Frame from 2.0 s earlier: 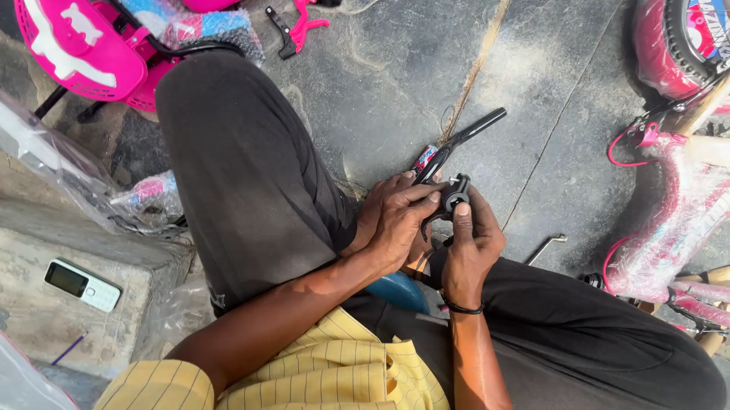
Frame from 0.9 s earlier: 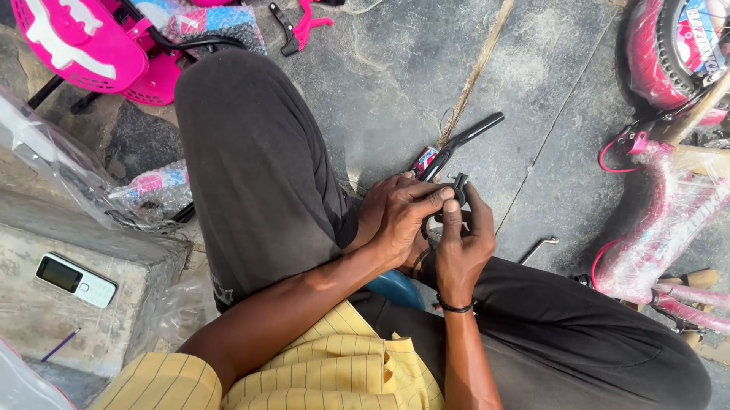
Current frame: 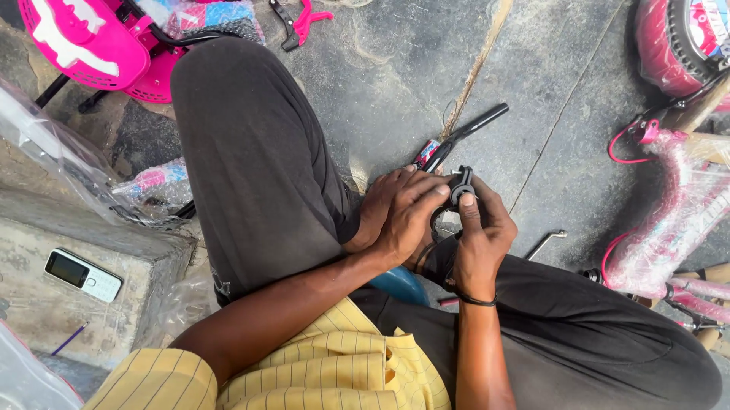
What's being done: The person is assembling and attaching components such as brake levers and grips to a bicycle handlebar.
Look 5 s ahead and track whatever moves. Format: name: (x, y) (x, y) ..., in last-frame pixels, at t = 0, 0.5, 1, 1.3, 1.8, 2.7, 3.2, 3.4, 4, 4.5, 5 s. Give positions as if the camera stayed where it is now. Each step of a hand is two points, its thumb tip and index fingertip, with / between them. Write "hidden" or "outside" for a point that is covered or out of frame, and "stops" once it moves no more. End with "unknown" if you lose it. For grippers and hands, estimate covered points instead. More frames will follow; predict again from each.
black handlebar with colorful pad: (440, 151) (443, 153) (453, 180) (451, 187) (451, 188) (450, 188) (450, 189) (449, 188) (446, 185) (418, 162) (418, 162)
black plastic clamp bracket: (456, 198) (481, 210) (479, 226) stops
small metal wedge nut: hidden (454, 180) (453, 178) (461, 185) (462, 188) (464, 188) (465, 191) (464, 190) (467, 190) (418, 105) (385, 153)
left hand: (441, 194)/(450, 185) (446, 195)/(456, 171) (452, 188)/(454, 171) (457, 194)/(461, 176) (458, 199)/(461, 179) (460, 200)/(462, 181) (463, 202)/(464, 182) (463, 202)/(463, 182) (466, 201)/(464, 180) (427, 109)/(418, 99) (389, 159)/(380, 152)
right hand: (464, 195)/(470, 177) (489, 195)/(493, 193) (453, 192)/(440, 188) (455, 201)/(444, 186) (448, 198)/(443, 188) (445, 196)/(439, 188) (446, 196)/(442, 191) (448, 199)/(442, 183) (443, 197)/(437, 187) (448, 202)/(452, 204) (442, 205)/(448, 191)

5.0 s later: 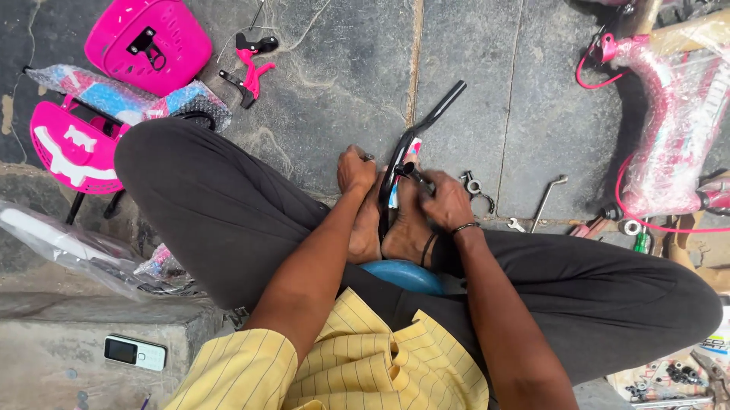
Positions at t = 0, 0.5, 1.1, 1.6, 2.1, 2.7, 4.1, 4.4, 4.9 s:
black handlebar with colorful pad: (398, 163) (398, 163) (398, 163) (398, 163) (401, 138) (406, 139) (406, 144) (404, 138) (406, 132)
black plastic clamp bracket: (477, 192) (477, 183) (439, 181) (401, 205) (403, 167) (402, 165) (409, 177) stops
left hand: (372, 160)/(362, 156) (369, 139)/(369, 130) (402, 193)/(402, 175) (391, 212)/(402, 199) (388, 158)/(396, 150) (387, 158)/(395, 147) (395, 171)/(402, 162) (391, 169)/(402, 157) (395, 166)/(407, 155)
right hand: (429, 190)/(432, 174) (448, 191)/(461, 188) (430, 187)/(451, 171) (403, 218)/(415, 222) (409, 164)/(410, 149) (412, 161)/(412, 151) (420, 188)/(425, 172) (429, 173)/(428, 152) (430, 163)/(426, 142)

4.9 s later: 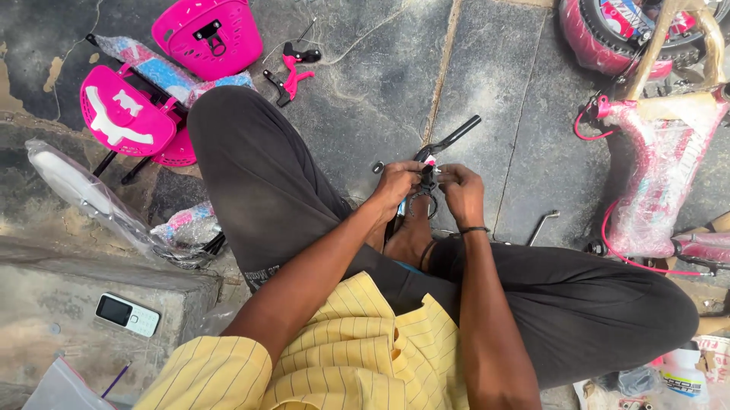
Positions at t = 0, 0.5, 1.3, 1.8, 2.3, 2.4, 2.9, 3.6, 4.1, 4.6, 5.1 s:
black handlebar with colorful pad: (422, 157) (422, 154) (421, 152) (420, 151) (419, 151) (419, 151) (424, 176) (433, 178) (415, 173) (444, 178) (449, 50)
black plastic clamp bracket: (424, 188) (426, 184) (427, 178) (427, 176) (425, 177) (425, 177) (433, 169) (435, 174) (423, 170) (446, 166) outside
left hand: (417, 179)/(428, 171) (431, 193)/(423, 163) (435, 192)/(424, 163) (436, 190)/(427, 161) (433, 190)/(424, 160) (433, 191)/(423, 162) (452, 129)/(444, 154) (458, 142)/(443, 144) (419, 132)/(416, 140) (444, 168)/(452, 151) (447, 32)/(438, 17)
right hand: (449, 180)/(448, 161) (447, 166)/(444, 171) (450, 163)/(444, 175) (444, 168)/(441, 172) (445, 164)/(439, 174) (443, 160)/(437, 174) (430, 194)/(428, 192) (435, 191)/(439, 187) (596, 242)/(588, 237) outside (586, 345)/(585, 338)

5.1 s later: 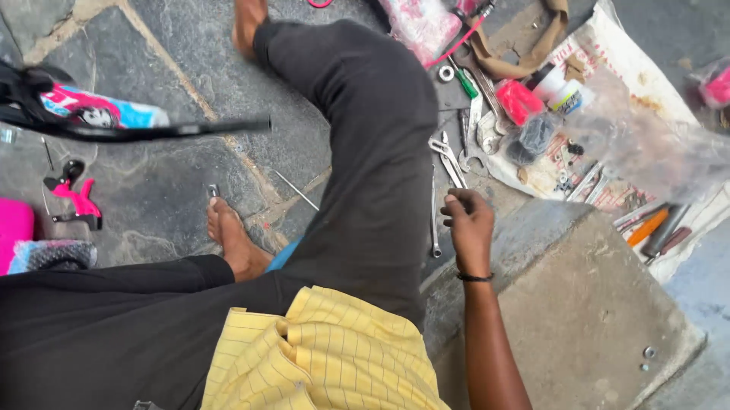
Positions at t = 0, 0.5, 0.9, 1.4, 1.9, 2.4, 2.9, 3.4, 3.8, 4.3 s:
black handlebar with colorful pad: (91, 120) (224, 160) (241, 192) (240, 191) (232, 183) (235, 189) (234, 187) (240, 200) stops
black plastic clamp bracket: (17, 85) (182, 149) (210, 168) (207, 167) (203, 168) (206, 167) (210, 167) (210, 170) (212, 166) (214, 162)
green-handled screwdriver: (464, 81) (464, 81) (437, 85) (310, 138) (85, 196) (144, 187) (119, 172) (140, 172) (150, 169) (162, 165)
left hand: (59, 116)/(48, 110) (159, 140)/(149, 164) (218, 185)/(197, 185) (212, 192)/(201, 188) (212, 197)/(196, 191) (215, 197)/(202, 192) (219, 197)/(207, 193) (218, 196)/(205, 193) (218, 195)/(207, 191) (218, 191)/(207, 186)
right hand: (453, 196)/(453, 189) (417, 128)/(428, 123) (448, 111)/(457, 99) (366, 149)/(369, 139) (223, 199)/(216, 186) (237, 189)/(241, 186) (233, 193)/(224, 188) (223, 201)/(231, 200) (238, 197)/(236, 188) (229, 190)/(234, 194)

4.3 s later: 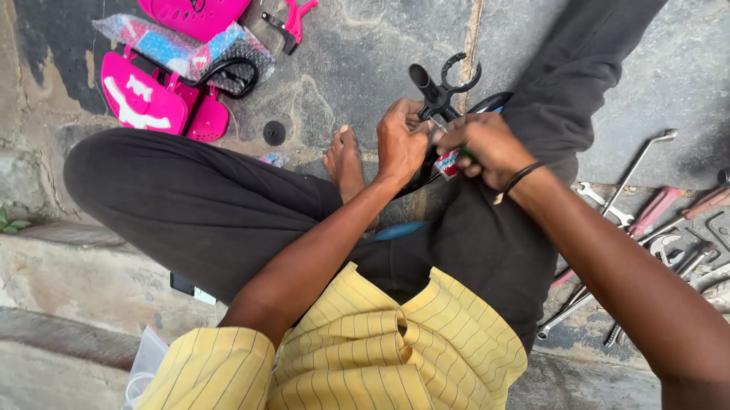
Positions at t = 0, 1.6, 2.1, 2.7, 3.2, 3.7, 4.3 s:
black handlebar with colorful pad: (445, 146) (444, 147) (435, 150) (437, 152) (434, 150) (431, 154) (430, 155)
green-handled screwdriver: (454, 143) (444, 136) (446, 136) (444, 134) (439, 127) (446, 140) (436, 135)
right hand: (442, 136)/(441, 139) (445, 137)/(448, 137) (443, 146)/(451, 135) (444, 135)/(446, 136) (437, 155)/(446, 144) (440, 147)/(447, 137) (440, 148)/(445, 135)

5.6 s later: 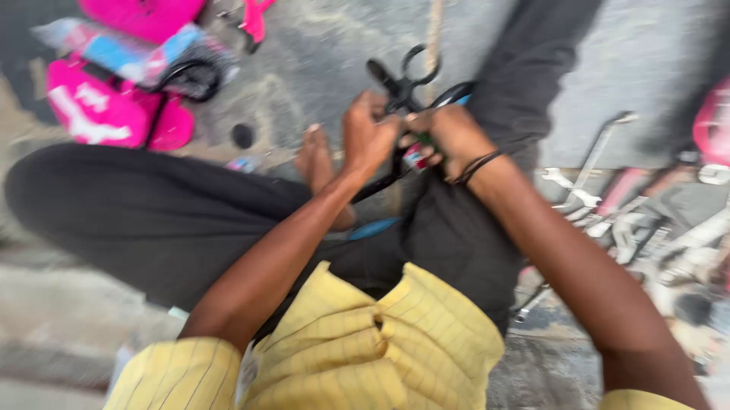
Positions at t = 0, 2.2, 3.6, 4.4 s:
black handlebar with colorful pad: (411, 148) (506, 59) (506, 59) (513, 42)
black plastic clamp bracket: (409, 80) (462, 54) stops
long silver stem bolt: hidden (589, 226) (531, 146) (374, 138)
left hand: (390, 114)/(380, 108) (391, 61)/(400, 73) outside (375, 118)/(374, 133)
right hand: (415, 117)/(410, 127) (589, 267)/(590, 276) (536, 182)/(533, 183) (457, 91)/(477, 60)

